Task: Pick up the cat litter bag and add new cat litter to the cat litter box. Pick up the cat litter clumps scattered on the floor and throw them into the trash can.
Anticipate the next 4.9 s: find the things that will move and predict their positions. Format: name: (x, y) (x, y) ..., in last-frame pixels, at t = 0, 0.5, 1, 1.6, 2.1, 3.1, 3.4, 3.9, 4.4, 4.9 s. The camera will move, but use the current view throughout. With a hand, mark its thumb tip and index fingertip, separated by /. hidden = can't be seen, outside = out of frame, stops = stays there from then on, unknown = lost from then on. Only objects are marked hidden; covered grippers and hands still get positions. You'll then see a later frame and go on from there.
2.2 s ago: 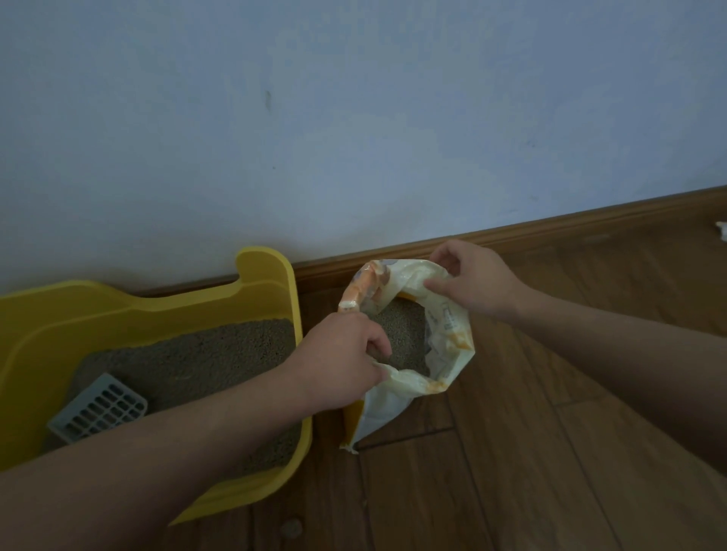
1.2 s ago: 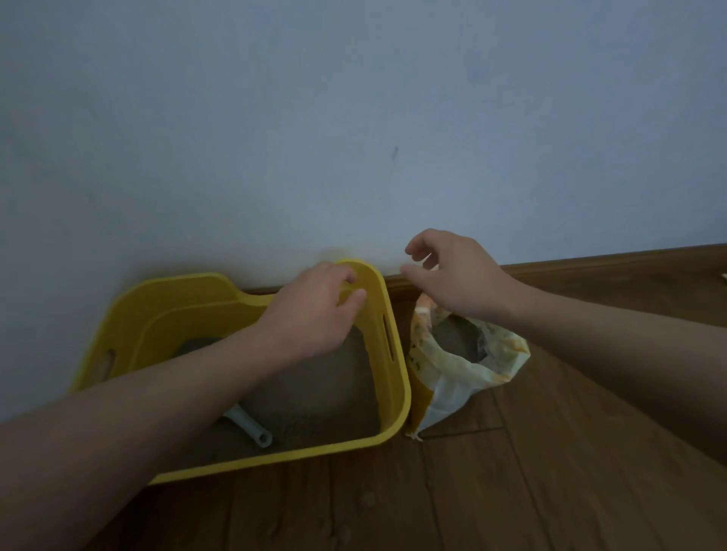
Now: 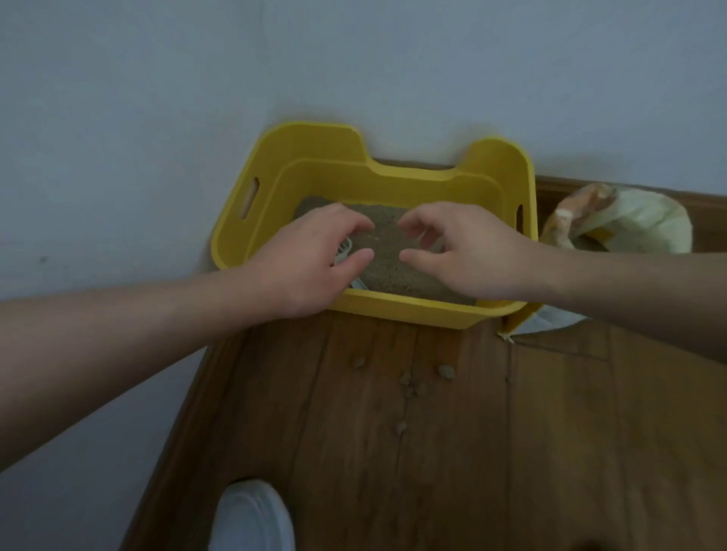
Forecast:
large grey litter clump: (446, 371) (446, 371) (446, 371) (445, 373) (447, 371) (427, 379) (425, 384) (434, 384) (443, 412) (419, 420)
round grey litter clump: (421, 390) (421, 390) (421, 390) (421, 390) (421, 390) (421, 390) (417, 389) (423, 388) (431, 415) (408, 416)
grey litter clump: (406, 378) (406, 378) (406, 378) (406, 378) (402, 374) (359, 364) (361, 365) (374, 375) (402, 387) (388, 382)
grey litter clump: (359, 362) hidden hidden hidden hidden (356, 370) (358, 367) (372, 375) hidden hidden
left hand: (372, 249)/(370, 226) (403, 346)/(406, 319) (419, 384)/(427, 353) (412, 381)/(423, 366) (404, 375)/(416, 368) (365, 379)/(371, 353) (364, 373)/(370, 360) (381, 380)/(392, 364) (407, 397)/(423, 379) (395, 392)/(397, 387)
right hand: (396, 247)/(396, 218) (426, 340)/(420, 319) (460, 383)/(454, 357) (450, 381)/(437, 357) (445, 373)/(445, 368) (423, 393)/(413, 375) (419, 392)/(411, 381) (423, 397)/(418, 382) (428, 423)/(423, 408) (407, 422)/(394, 406)

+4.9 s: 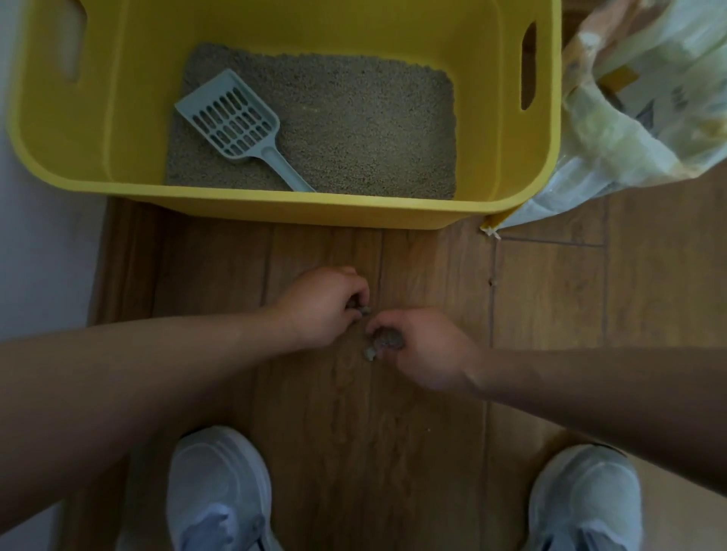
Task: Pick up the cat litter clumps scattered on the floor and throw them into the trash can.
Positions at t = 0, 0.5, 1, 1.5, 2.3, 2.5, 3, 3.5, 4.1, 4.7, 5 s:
large grey litter clump: (393, 339) (380, 348) (421, 322) (517, 278) (497, 277) (500, 271) (507, 278) (489, 286) (450, 278) hidden hidden
small grey litter clump: (370, 353) (365, 356) (402, 325) (497, 276) (480, 275) (480, 272) (480, 281) (461, 291) (416, 284) hidden hidden
tiny grey litter clump: (365, 310) (354, 306) (381, 301) (460, 285) (457, 282) (456, 280) (454, 282) (444, 296) (395, 281) hidden hidden
grey litter clump: (353, 302) (341, 301) (365, 294) (444, 280) (440, 279) (440, 277) (436, 277) (423, 288) (370, 275) hidden hidden
left hand: (363, 312)/(365, 306) (353, 310)/(354, 303) (380, 306)/(382, 299) (459, 289)/(457, 281) (455, 286)/(453, 277) (455, 284)/(452, 276) (455, 285)/(453, 278) (446, 300)/(445, 294) (396, 289)/(402, 276) unknown
right hand: (380, 346)/(362, 329) (368, 354)/(356, 342) (405, 328)/(408, 321) (501, 281)/(503, 275) (488, 279)/(491, 273) (486, 279)/(498, 275) (483, 290)/(490, 289) (466, 304)/(467, 301) (421, 297)/(424, 294) unknown

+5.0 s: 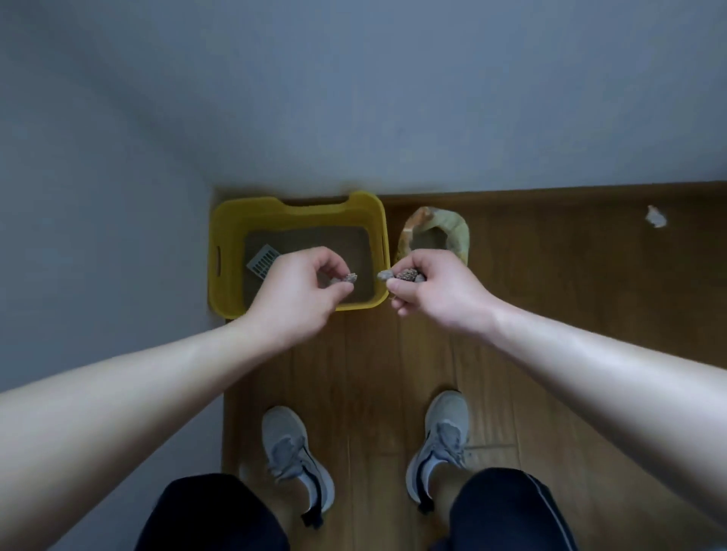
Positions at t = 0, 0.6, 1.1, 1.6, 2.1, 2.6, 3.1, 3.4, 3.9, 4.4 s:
large grey litter clump: (408, 275) outside hidden hidden hidden hidden hidden hidden hidden hidden
small grey litter clump: (384, 275) (708, 157) hidden hidden hidden hidden hidden hidden hidden hidden
tiny grey litter clump: (351, 277) (581, 120) hidden hidden hidden hidden hidden hidden hidden hidden
left hand: (353, 280)/(350, 276) (573, 134)/(570, 126) unknown
right hand: (387, 280)/(389, 280) outside/(715, 182) unknown

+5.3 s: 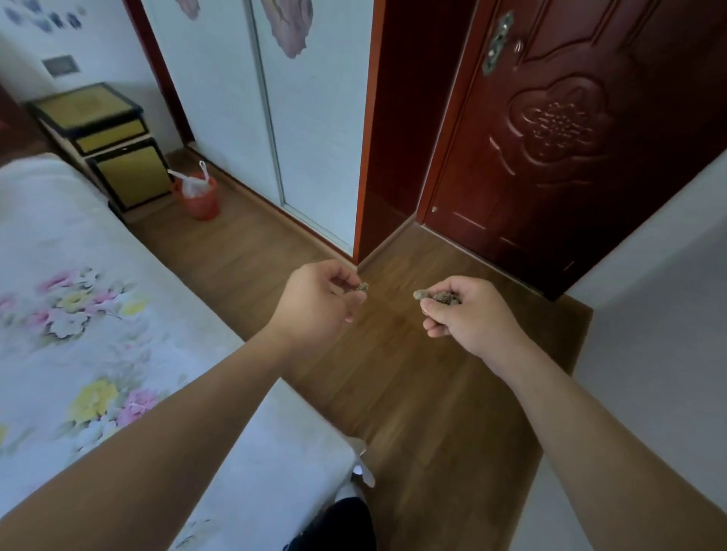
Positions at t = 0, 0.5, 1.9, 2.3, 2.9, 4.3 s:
large grey litter clump: (444, 298) (363, 184) (201, 63) (178, 45) (136, 40) (195, 177)
small grey litter clump: (419, 294) (345, 186) (189, 66) (168, 47) (126, 43) hidden
tiny grey litter clump: (363, 286) (306, 188) (159, 67) (142, 49) (103, 40) hidden
left hand: (363, 291)/(362, 288) (307, 190)/(305, 189) (161, 71)/(158, 68) (144, 51)/(142, 48) (104, 44)/(101, 39) (186, 178)/(186, 177)
right hand: (423, 303)/(421, 296) (350, 190)/(348, 189) (193, 68)/(192, 69) (170, 48)/(170, 50) (129, 42)/(129, 44) (192, 179)/(192, 179)

